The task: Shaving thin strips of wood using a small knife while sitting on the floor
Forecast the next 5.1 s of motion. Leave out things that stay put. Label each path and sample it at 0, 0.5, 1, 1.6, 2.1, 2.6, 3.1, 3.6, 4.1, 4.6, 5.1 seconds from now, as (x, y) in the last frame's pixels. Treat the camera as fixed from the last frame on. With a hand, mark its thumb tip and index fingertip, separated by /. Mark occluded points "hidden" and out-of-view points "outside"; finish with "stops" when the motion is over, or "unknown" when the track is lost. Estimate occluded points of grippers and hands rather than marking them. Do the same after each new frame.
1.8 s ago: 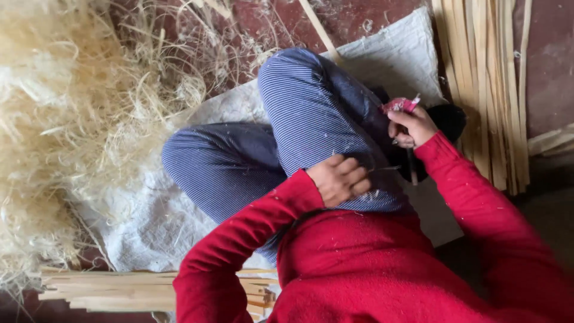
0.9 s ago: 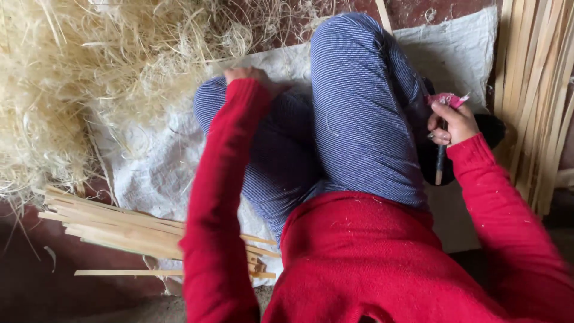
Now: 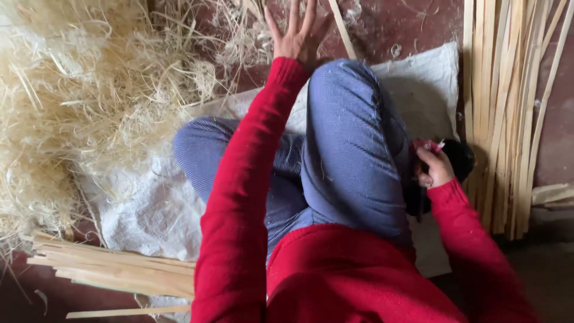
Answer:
small dark-handled knife: (422, 192) (432, 187) (437, 182) (430, 189) (423, 195) (496, 183) (508, 175) (521, 166) (523, 166) (525, 167) (523, 161)
pile of curly wood shavings: (81, 108) (72, 96) (64, 179) (33, 171) (142, 137) stops
left hand: (333, 64)/(332, 13) (130, 86)/(145, 69) unknown
right hand: (419, 147)/(416, 148) (426, 146)/(421, 151) (436, 134)/(439, 141) (429, 144)/(429, 147) (423, 147)/(426, 143) (494, 159)/(512, 156) (475, 165)/(520, 158) (497, 168)/(523, 157) (550, 175)/outside (515, 169)/(529, 165) (510, 159)/(524, 156)

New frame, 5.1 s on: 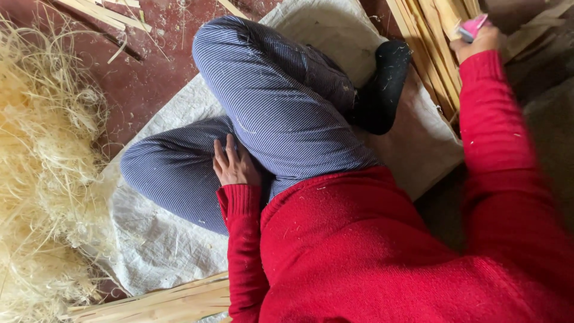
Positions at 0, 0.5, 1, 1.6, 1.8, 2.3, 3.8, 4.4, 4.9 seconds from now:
small dark-handled knife: (465, 35) (472, 33) (485, 25) (505, 15) (499, 18) (501, 19) (441, 37) (444, 38) (464, 30)
right hand: (452, 40)/(464, 31) (458, 34)/(467, 30) (467, 37)/(484, 26) (495, 18)/(509, 10) (485, 26)/(500, 12) (485, 25)/(508, 7) (434, 43)/(436, 33) (435, 47)/(439, 30) (440, 44)/(455, 31)

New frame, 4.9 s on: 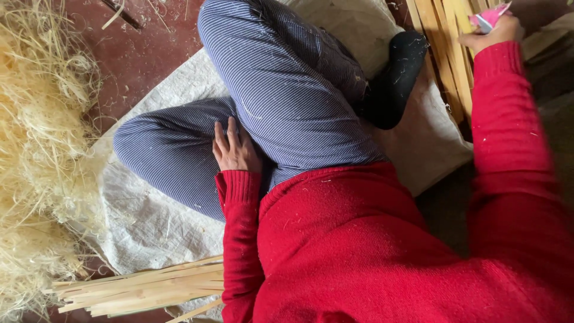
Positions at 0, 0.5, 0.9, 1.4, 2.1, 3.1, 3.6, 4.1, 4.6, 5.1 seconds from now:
small dark-handled knife: (483, 24) (487, 28) (487, 31) (499, 28) (489, 36) (234, 94) (167, 144) (158, 103) (157, 96) (156, 119)
long thin wood strip: (464, 18) (470, 21) (467, 24) (482, 18) (473, 21) (200, 94) (74, 150) (117, 78) (139, 95) (134, 110)
left hand: (245, 142)/(240, 125) (245, 141)/(241, 124) (246, 142)/(241, 124) (246, 142)/(240, 124) (246, 142)/(240, 123) (166, 170)/(183, 142) (112, 170)/(120, 161) (158, 144)/(137, 132) (209, 179)/(215, 169) (111, 141)/(68, 137)
right hand: (456, 37)/(474, 24) (473, 42)/(483, 27) (474, 44)/(483, 30) (480, 41)/(491, 26) (474, 46)/(486, 32) (184, 58)/(185, 53) (123, 160)/(113, 149) (108, 99)/(118, 95) (107, 87)/(108, 82) (105, 111)/(106, 105)

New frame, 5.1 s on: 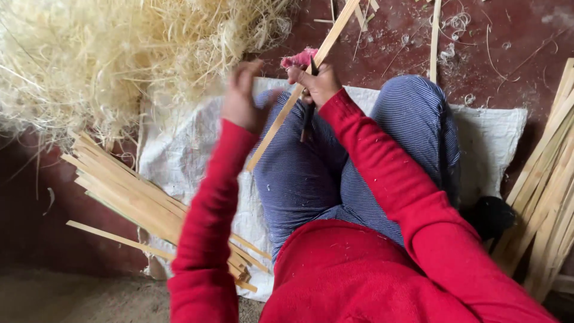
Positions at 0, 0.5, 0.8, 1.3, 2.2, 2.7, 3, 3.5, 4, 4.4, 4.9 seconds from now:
small dark-handled knife: (309, 100) (316, 97) (321, 100) (317, 108) (328, 111) (333, 102) (344, 91) (369, 76) (340, 88) (321, 110) (324, 116)
long thin wood strip: (303, 83) (276, 83) (276, 79) (289, 72) (292, 83) (295, 87) (298, 93) (286, 108) (245, 98) (283, 94) (289, 88)
left hand: (275, 89)/(255, 61) (270, 100)/(278, 95) (273, 93)/(274, 80) (284, 93)/(288, 81) (299, 93)/(287, 108) (292, 111)/(293, 117) (278, 140)/(276, 150) (235, 180)/(238, 188) (244, 125)/(255, 130) (280, 90)/(285, 94) (292, 97)/(287, 113)
right hand: (289, 68)/(288, 63) (300, 72)/(298, 66) (302, 71)/(302, 76) (292, 85)/(291, 88) (297, 90)/(292, 92) (306, 81)/(307, 78) (323, 66)/(316, 60) (352, 47)/(353, 41) (325, 58)/(314, 54) (291, 89)/(283, 84) (290, 94)/(281, 88)

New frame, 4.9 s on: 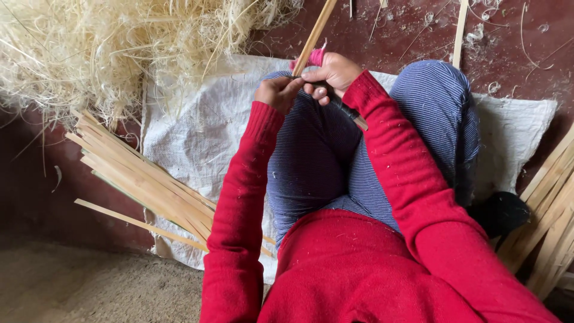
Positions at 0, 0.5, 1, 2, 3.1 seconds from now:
small dark-handled knife: (335, 100) (338, 104) (344, 79) (342, 96) (327, 111)
long thin wood strip: (300, 68) (302, 70) (301, 74) (302, 84) (291, 80)
left hand: (302, 79)/(296, 95) (304, 86)/(292, 105) (298, 104)/(301, 112) (285, 122)/(292, 131) (291, 95)/(293, 102)
right hand: (300, 75)/(290, 68) (300, 82)/(288, 83) (319, 56)/(317, 60) (310, 71)/(300, 66) (293, 89)/(283, 80)

